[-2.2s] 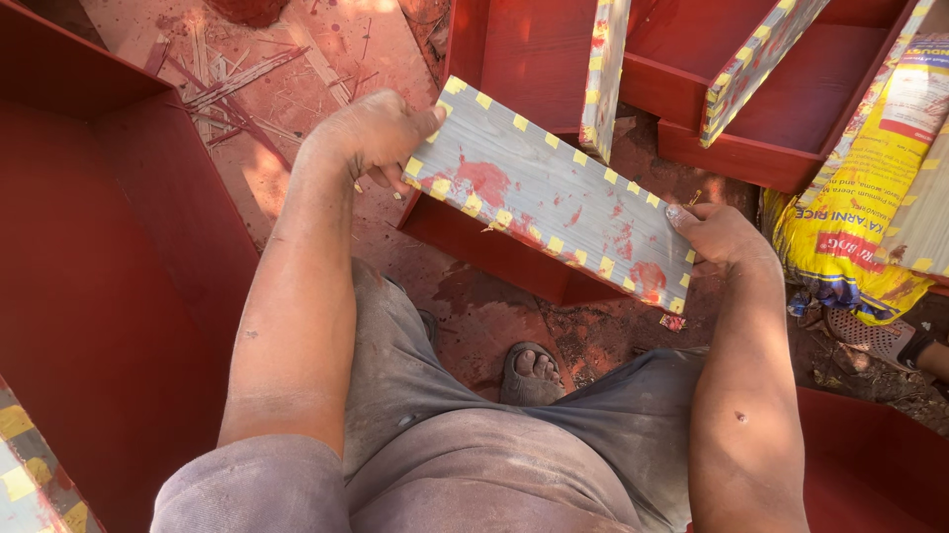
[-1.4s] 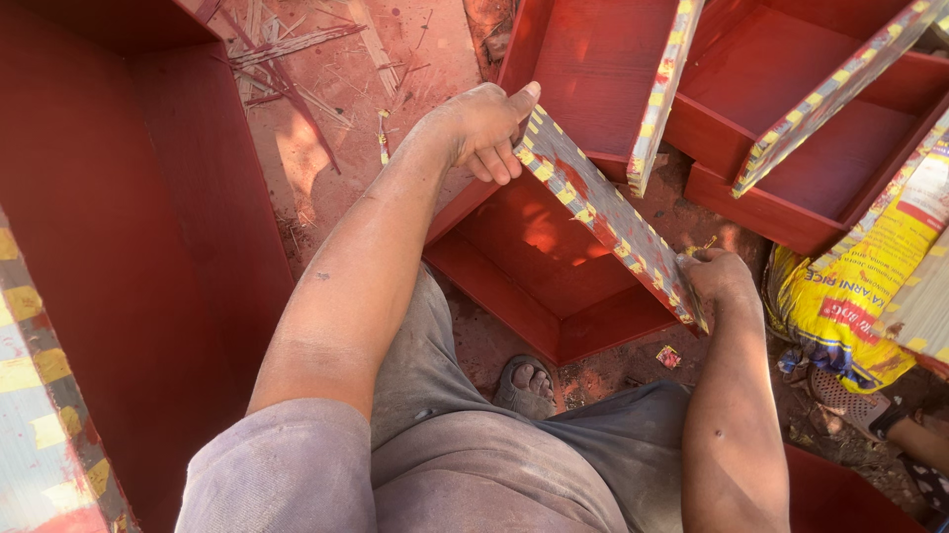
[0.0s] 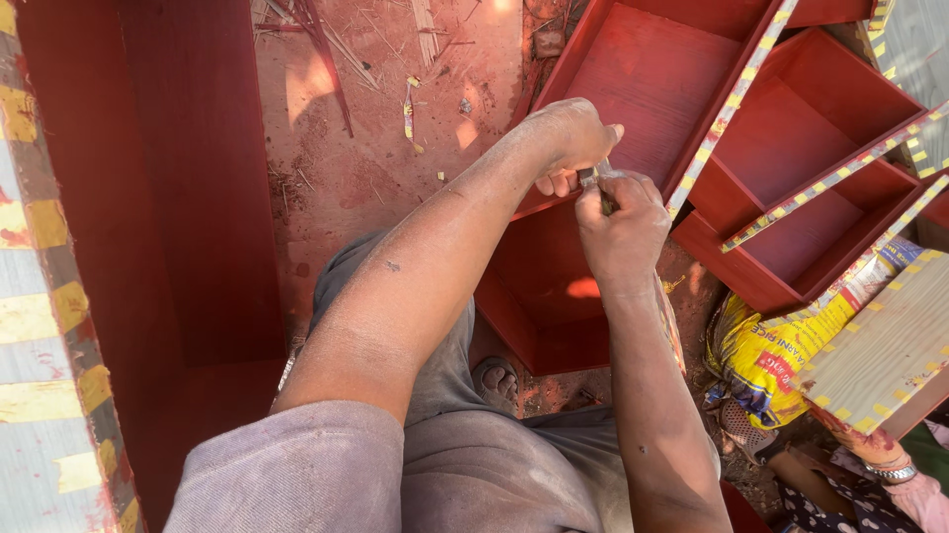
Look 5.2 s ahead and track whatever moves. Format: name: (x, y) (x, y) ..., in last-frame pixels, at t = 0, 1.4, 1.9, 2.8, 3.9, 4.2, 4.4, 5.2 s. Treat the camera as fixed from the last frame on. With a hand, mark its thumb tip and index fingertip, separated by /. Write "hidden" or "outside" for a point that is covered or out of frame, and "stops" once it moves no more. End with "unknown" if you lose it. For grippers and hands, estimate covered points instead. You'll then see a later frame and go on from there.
red drawer with grey taped front: (571, 281) (569, 274) (570, 276) (574, 276) (553, 275) (551, 277) (560, 274) (569, 268)
left hand: (622, 125)/(585, 165) (627, 117)/(580, 170) (630, 119)/(587, 163) (632, 111)/(586, 163) (638, 114)/(594, 161) (638, 113)/(595, 159) (638, 122)/(596, 148) (646, 128)/(589, 171)

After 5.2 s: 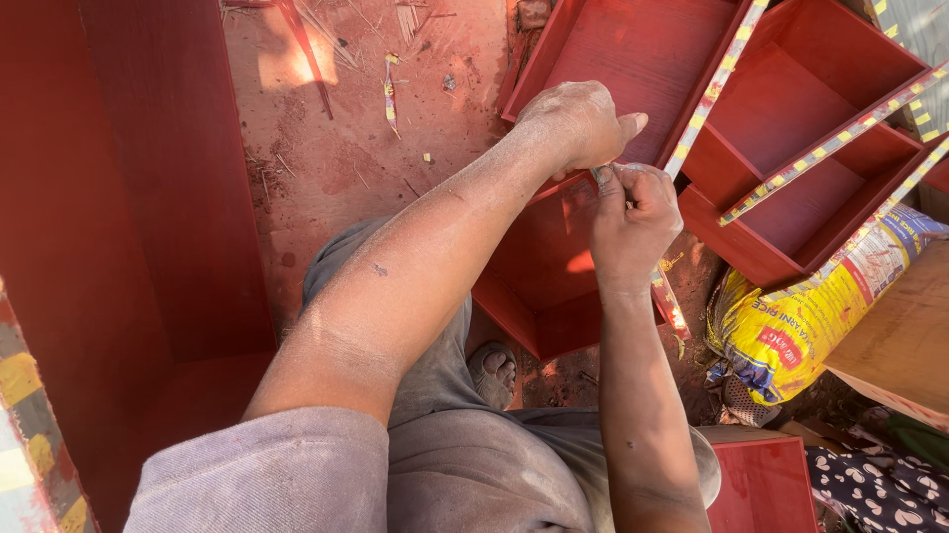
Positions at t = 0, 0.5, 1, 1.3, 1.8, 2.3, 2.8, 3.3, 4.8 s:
red drawer with grey taped front: (566, 264) (574, 259) (576, 256) (573, 251) (583, 249) (588, 250) (593, 251) (588, 241) hidden
paint-stained yellow masking tape strip: hidden hidden (623, 190) (638, 202) (669, 234) (691, 277) (709, 310) (659, 276) (711, 407)
left hand: (643, 116)/(585, 163) (643, 127)/(584, 161) (590, 173)/(572, 153) (585, 171)/(575, 151) (568, 161)/(571, 155) (557, 160)/(563, 148) (553, 160)/(554, 145) (585, 208)/(549, 125) unknown
right hand: (602, 171)/(611, 175) (625, 174)/(621, 175) (642, 185)/(643, 181) (672, 210)/(671, 208) (729, 251)/(731, 250) (793, 309)/(789, 315) (801, 339)/(800, 349) (635, 291)/(677, 267) (768, 467)/(762, 461)

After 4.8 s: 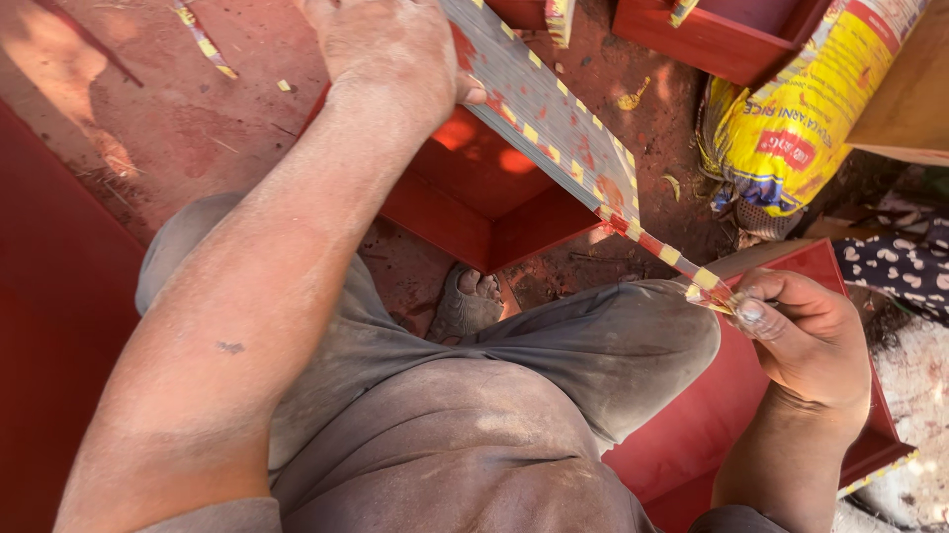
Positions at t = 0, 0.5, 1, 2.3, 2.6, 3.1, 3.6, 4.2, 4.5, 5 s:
red drawer with grey taped front: hidden hidden (510, 136) (521, 131) (520, 128) (503, 65) (500, 133) (518, 41) (516, 50) (499, 38)
paint-stained yellow masking tape strip: (682, 264) (791, 327) hidden (669, 236) (667, 222) (662, 191) (654, 187) (640, 180) (661, 218) hidden
right hand: (753, 311)/(746, 306) (911, 407)/(893, 393) unknown

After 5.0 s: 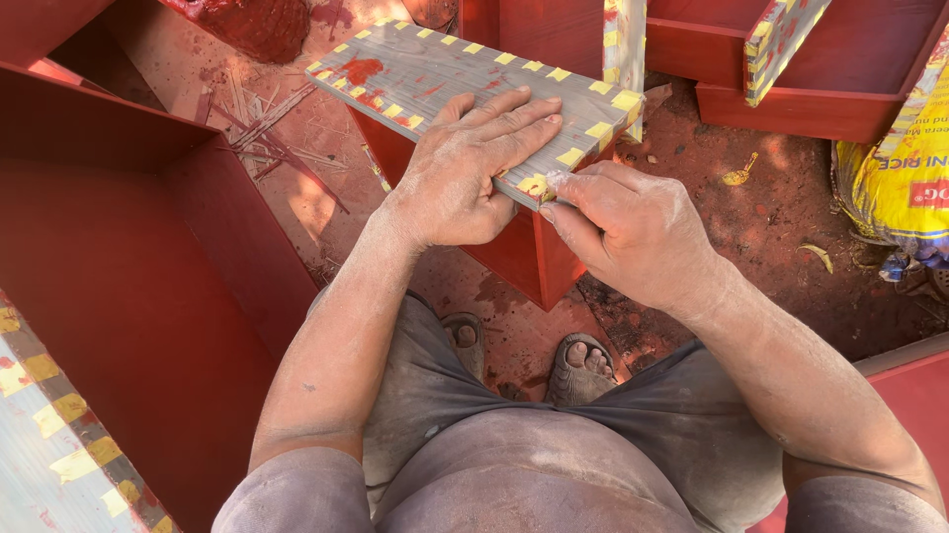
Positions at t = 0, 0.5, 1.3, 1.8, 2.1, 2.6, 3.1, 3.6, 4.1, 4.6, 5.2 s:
red drawer with grey taped front: (474, 141) (473, 135) (475, 136) (470, 137) (468, 133) (466, 132) (465, 132) (465, 133) (475, 122) (516, 142) (464, 148)
paint-stained yellow masking tape strip: hidden hidden hidden hidden hidden hidden hidden (593, 182) (609, 251) (638, 259) (633, 192)
left hand: (485, 192)/(555, 118) (482, 196)/(554, 124) (483, 197)/(555, 126) (480, 189)/(545, 109) (480, 192)/(546, 111) (482, 189)/(546, 112) (485, 189)/(547, 111) (486, 185)/(547, 107) (491, 187)/(552, 105) (491, 187)/(527, 126) (495, 206)/(542, 132)
right hand: (551, 214)/(558, 189) (546, 215)/(556, 199) (553, 209)/(560, 203) (557, 202)/(561, 183) (553, 200)/(559, 188) (553, 197)/(559, 187) (554, 198)/(560, 190) (616, 172)/(620, 169) (615, 219)/(590, 215) (639, 207)/(634, 212) (656, 135)/(645, 137)

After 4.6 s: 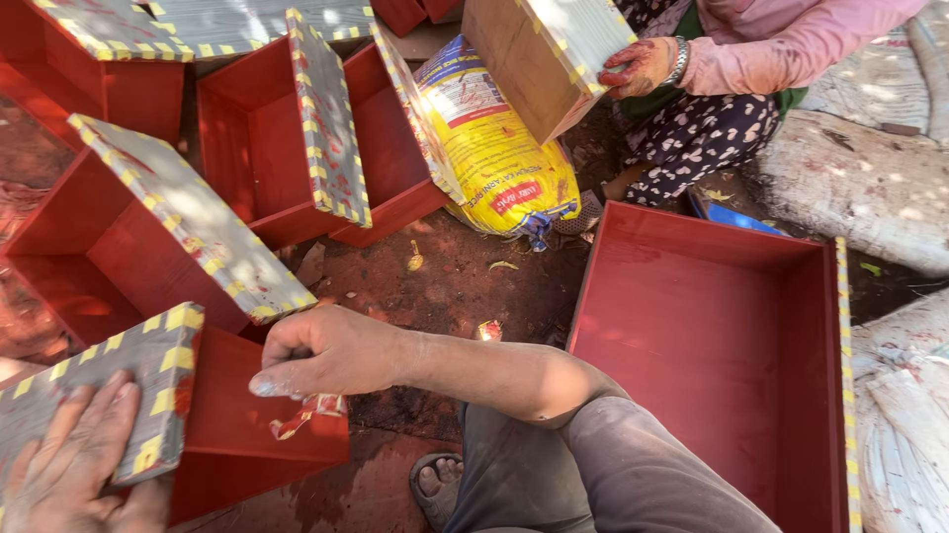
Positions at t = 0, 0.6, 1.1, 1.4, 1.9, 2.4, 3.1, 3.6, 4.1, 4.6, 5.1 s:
red drawer with grey taped front: (133, 415) (51, 489) (38, 490) (142, 421) (147, 420) (142, 424) (46, 476) (32, 493) (42, 478) (24, 486) (25, 470)
paint-stained yellow masking tape strip: (308, 412) (280, 356) (254, 350) (246, 359) (247, 361) (244, 363) (242, 356) (240, 351) (243, 339) (221, 346) (240, 335)
left hand: (149, 467)/(129, 397) (148, 493)/(127, 406) (162, 503)/(144, 412) (168, 451)/(158, 403) (171, 453)/(157, 412) (177, 453)/(161, 418) (186, 497)/(153, 421) (165, 499)/(135, 405) (165, 495)/(138, 403) (168, 480)/(132, 398) (155, 489)/(127, 402)
right hand: (262, 386)/(276, 382) (252, 312)/(248, 317) (223, 312)/(218, 316) (217, 315)/(221, 318) (224, 315)/(226, 316) (217, 321)/(226, 319) (211, 311)/(204, 313) (204, 304)/(199, 316) (215, 308)/(208, 303) (191, 315)/(199, 315) (204, 297)/(198, 303)

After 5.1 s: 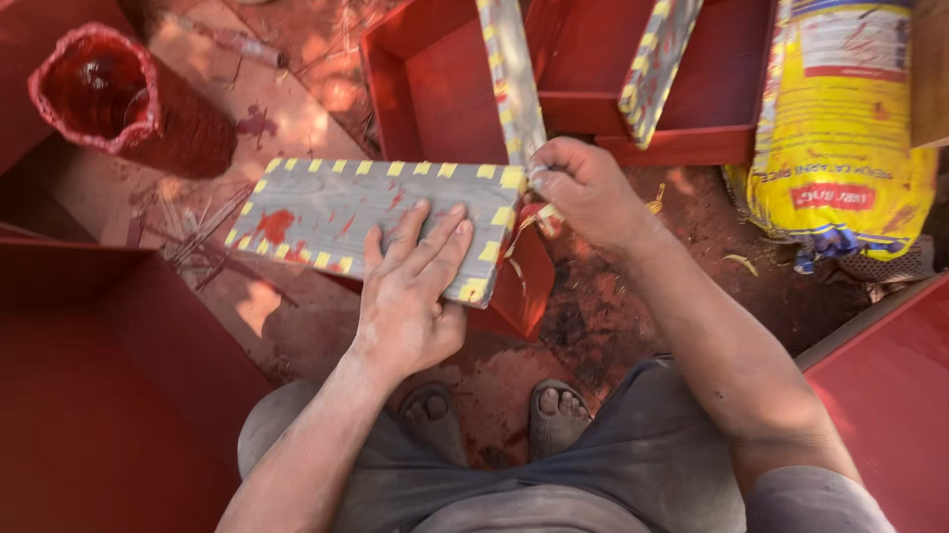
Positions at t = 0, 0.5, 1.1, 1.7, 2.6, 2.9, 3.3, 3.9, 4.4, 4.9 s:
red drawer with grey taped front: (389, 234) (385, 243) (383, 244) (383, 249) (382, 243) (377, 248) (368, 242) (400, 210) (449, 192) (422, 218)
paint-stained yellow masking tape strip: (540, 221) (528, 229) (520, 228) (523, 238) (530, 246) (544, 293) (576, 394) (832, 372) (787, 344) (724, 321)
left hand: (439, 300)/(461, 227) (432, 303)/(456, 226) (430, 305)/(456, 228) (432, 309)/(458, 231) (425, 302)/(450, 226) (420, 297)/(444, 221) (412, 288)/(428, 210) (411, 252)/(410, 179) (424, 259)/(406, 187) (466, 284)/(468, 207)
right hand: (535, 174)/(526, 175) (527, 184)/(524, 169) (525, 183)/(525, 174) (529, 192)/(530, 182) (535, 224)/(533, 217) (548, 280)/(544, 273) (591, 389)/(582, 386) (948, 353)/(930, 361) (833, 294)/(831, 297) (763, 317)/(748, 321)

